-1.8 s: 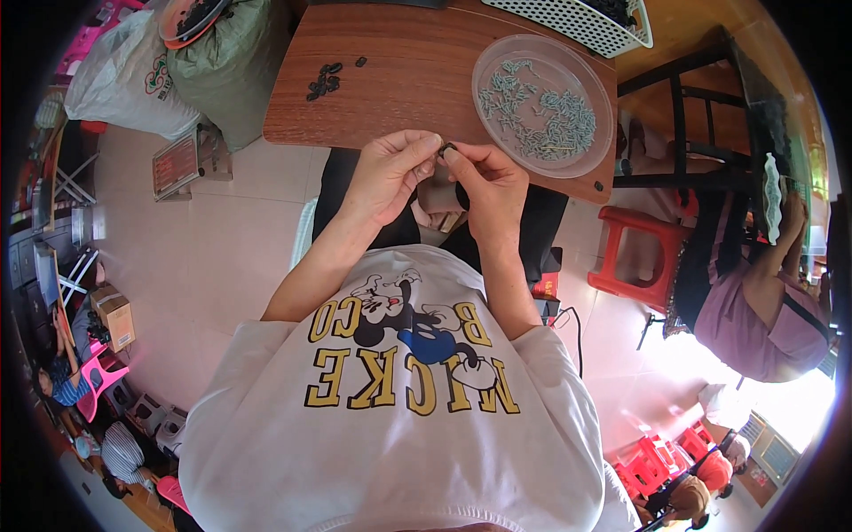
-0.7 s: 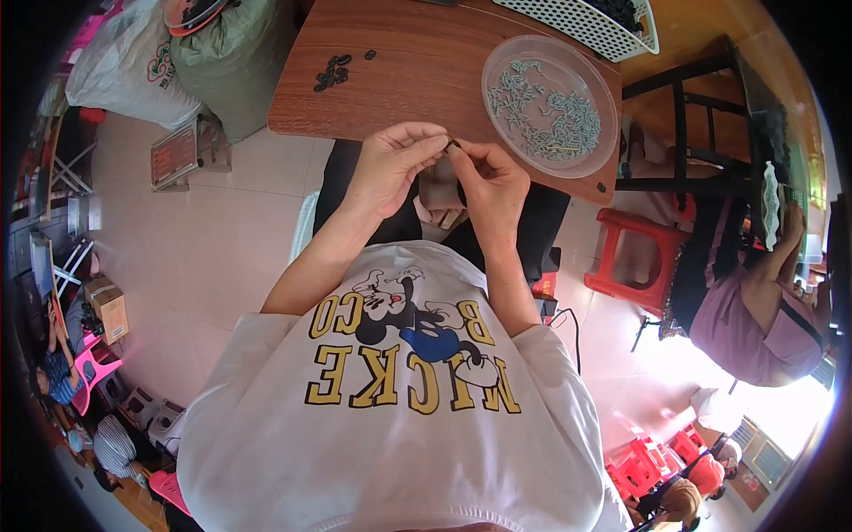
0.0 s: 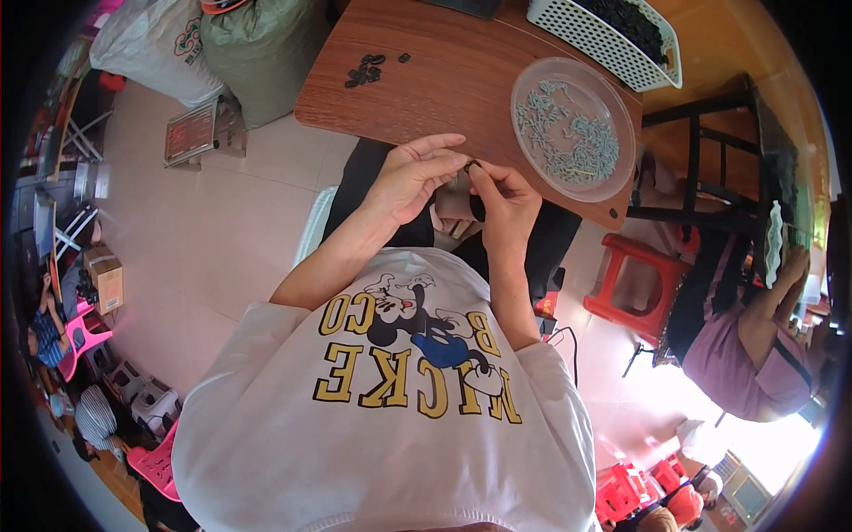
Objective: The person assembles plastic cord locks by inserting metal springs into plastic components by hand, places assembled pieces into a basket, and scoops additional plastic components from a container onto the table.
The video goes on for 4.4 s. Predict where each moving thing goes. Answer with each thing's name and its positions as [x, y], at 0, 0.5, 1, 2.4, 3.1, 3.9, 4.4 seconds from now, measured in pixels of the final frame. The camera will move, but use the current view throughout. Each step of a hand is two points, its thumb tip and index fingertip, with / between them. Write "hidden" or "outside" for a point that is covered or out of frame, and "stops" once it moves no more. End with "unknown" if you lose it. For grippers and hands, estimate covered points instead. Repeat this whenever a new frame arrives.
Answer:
left hand: [454, 157]/[460, 139] [443, 138]/[449, 124] [453, 148]/[459, 135] [454, 160]/[455, 137] [440, 140]/[446, 122] [454, 155]/[458, 134] [450, 156]/[458, 143]

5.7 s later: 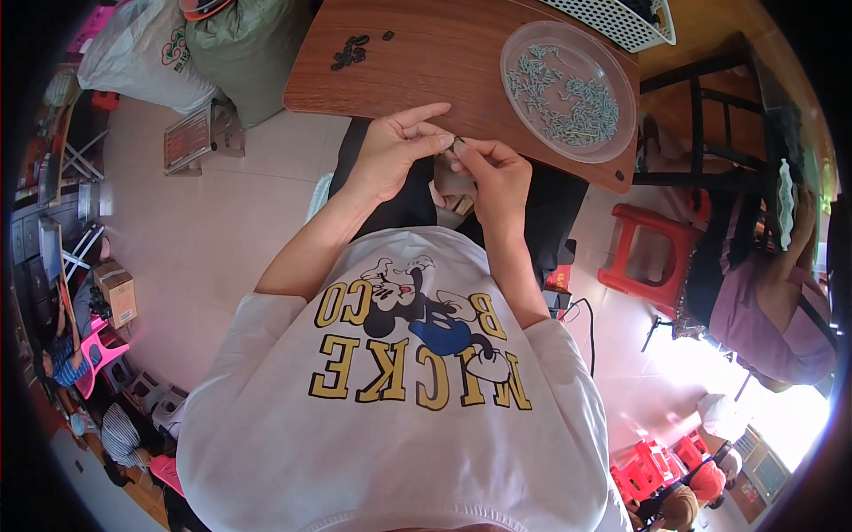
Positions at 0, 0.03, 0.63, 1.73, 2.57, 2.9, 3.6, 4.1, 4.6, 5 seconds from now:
black plastic cord lock plunger: [457, 141] [456, 141] [450, 141] [472, 112] [467, 97] [465, 100] [453, 109] [456, 106] [454, 111] [457, 116]
black plastic cord lock housing: hidden hidden hidden [382, 33] [442, 79] [435, 83] [450, 92] [456, 99] [454, 105] [457, 112]
small metal spring: hidden hidden [445, 147] [466, 107] [459, 93] [461, 95] [451, 103] hidden hidden hidden
left hand: [445, 139]/[446, 109] [444, 139]/[445, 109] [436, 138]/[441, 112] [370, 33]/[372, 21] [429, 86]/[441, 67] [419, 83]/[431, 74] [431, 93]/[437, 87] [439, 102]/[444, 97] [442, 123]/[447, 101] [445, 129]/[448, 107]
right hand: [463, 145]/[461, 145] [463, 144]/[459, 145] [458, 147]/[457, 145] [477, 116]/[475, 110] [471, 101]/[470, 93] [469, 104]/[469, 97] [457, 112]/[458, 107] [459, 111]/[463, 104] [458, 120]/[461, 94] [460, 125]/[461, 100]

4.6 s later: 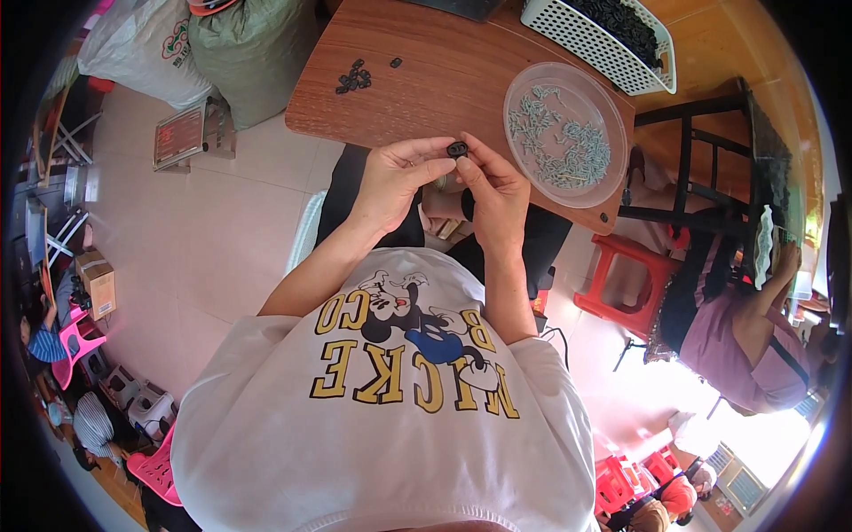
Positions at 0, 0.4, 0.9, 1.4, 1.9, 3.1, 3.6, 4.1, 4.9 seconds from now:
black plastic cord lock plunger: [457, 153] [459, 159] [464, 167] [638, 145] [647, 47] hidden hidden hidden hidden
black plastic cord lock housing: [457, 148] [459, 155] [464, 164] [638, 143] [647, 46] hidden hidden hidden hidden
left hand: [444, 164]/[450, 142] [446, 171]/[451, 149] [449, 174]/[455, 154] [394, 188]/[394, 153] [370, 209]/[373, 196] [383, 215]/[387, 205] [387, 215]/[392, 205] [397, 219]/[403, 209] [343, 164]/[361, 164]
right hand: [460, 163]/[464, 136] [461, 169]/[465, 143] [465, 173]/[472, 149] [637, 149]/[654, 138] [644, 51]/[653, 47] outside [594, 5]/outside [587, 8]/outside [395, 42]/[398, 35]

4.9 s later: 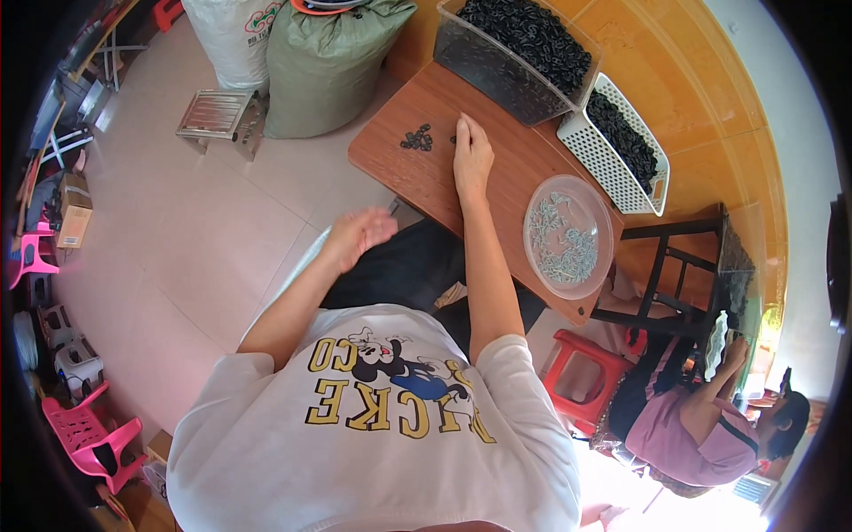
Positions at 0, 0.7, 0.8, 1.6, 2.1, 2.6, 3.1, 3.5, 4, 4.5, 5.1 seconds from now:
small bunch of black plastic pieces: [418, 138] [350, 203] [342, 212] hidden hidden hidden hidden hidden hidden hidden hidden
large handful of black plastic components: hidden hidden hidden hidden hidden [541, 35] [547, 24] [540, 91] [495, 140] [493, 127] [478, 138]
left hand: [374, 210]/[388, 216] [345, 186]/[361, 185] [334, 188]/[349, 187] outside [518, 7]/[510, 10] [539, 11]/[530, 17] outside [540, 58]/[542, 63] [494, 119]/[496, 120] [499, 106]/[509, 102] [448, 214]/[456, 144]
right hand: [462, 123]/[462, 117] [336, 205]/[338, 200] [358, 231]/[360, 226] [583, 112]/[577, 99] [561, 48]/[555, 51] [560, 20]/[551, 25] [572, 9]/[562, 6] [568, 77]/[559, 69] [517, 133]/[509, 127] [510, 130]/[509, 122] [526, 136]/[526, 120]

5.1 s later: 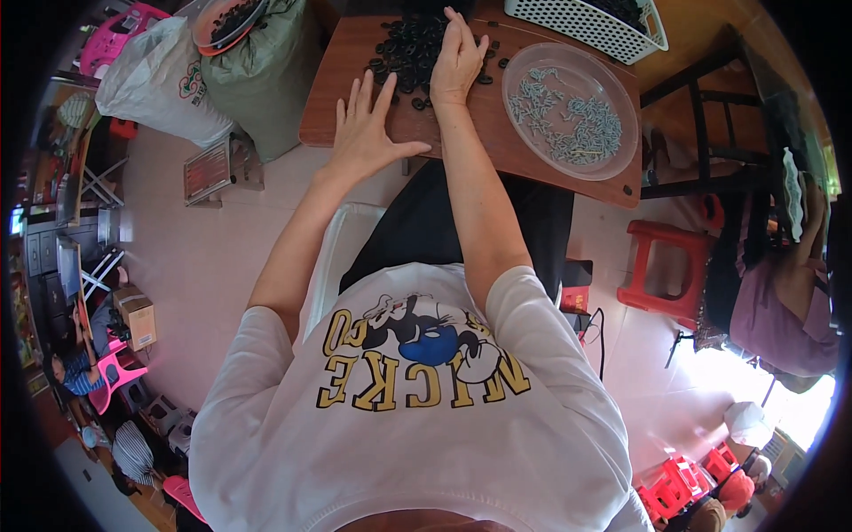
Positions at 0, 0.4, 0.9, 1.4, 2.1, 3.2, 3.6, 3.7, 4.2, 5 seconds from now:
large handful of black plastic components: [415, 56] [414, 51] [434, 62] stops
left hand: [424, 143]/[392, 73] [420, 90]/[390, 42] [414, 72]/[380, 35] [410, 71]/[382, 35] [391, 73]/[372, 43] [400, 72]/[387, 39] [412, 68]/[397, 39] [417, 69]/[398, 37] [419, 75]/[390, 34] [254, 155]/[259, 141]
right hand: [453, 26]/[446, 11] [459, 36]/[454, 20] [644, 235]/[652, 217] [573, 223]/[572, 220] [513, 185]/[513, 188] [535, 217]/[531, 215] [583, 223]/[577, 219] [596, 220]/[588, 217] [634, 179]/[628, 182] [409, 220]/[402, 230]

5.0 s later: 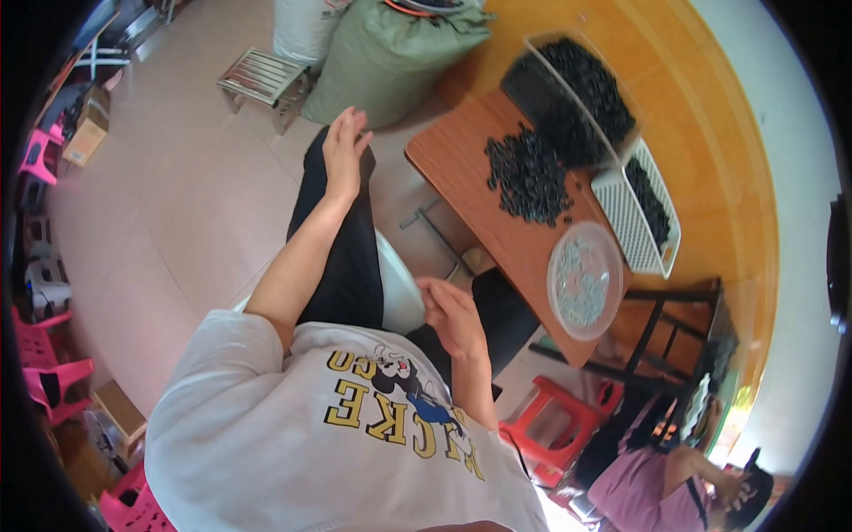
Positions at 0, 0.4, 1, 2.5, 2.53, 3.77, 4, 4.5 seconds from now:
large handful of black plastic components: [530, 176] [530, 176] [530, 176] [530, 176] [530, 176] [520, 172] [515, 172] [502, 183]
left hand: [358, 118]/[364, 110] [362, 127]/[369, 120] [351, 148]/[331, 128] [311, 137]/[303, 135] [320, 137]/[310, 134] [521, 187]/[525, 157] [521, 170]/[521, 145] [531, 155]/[536, 143]
right hand: [441, 283]/[425, 285] [459, 0]/[441, 15] [434, 257]/[428, 256] [402, 255]/[399, 247] [403, 253]/[401, 245] [542, 166]/[560, 176] [535, 163]/[551, 166] [541, 158]/[546, 156]

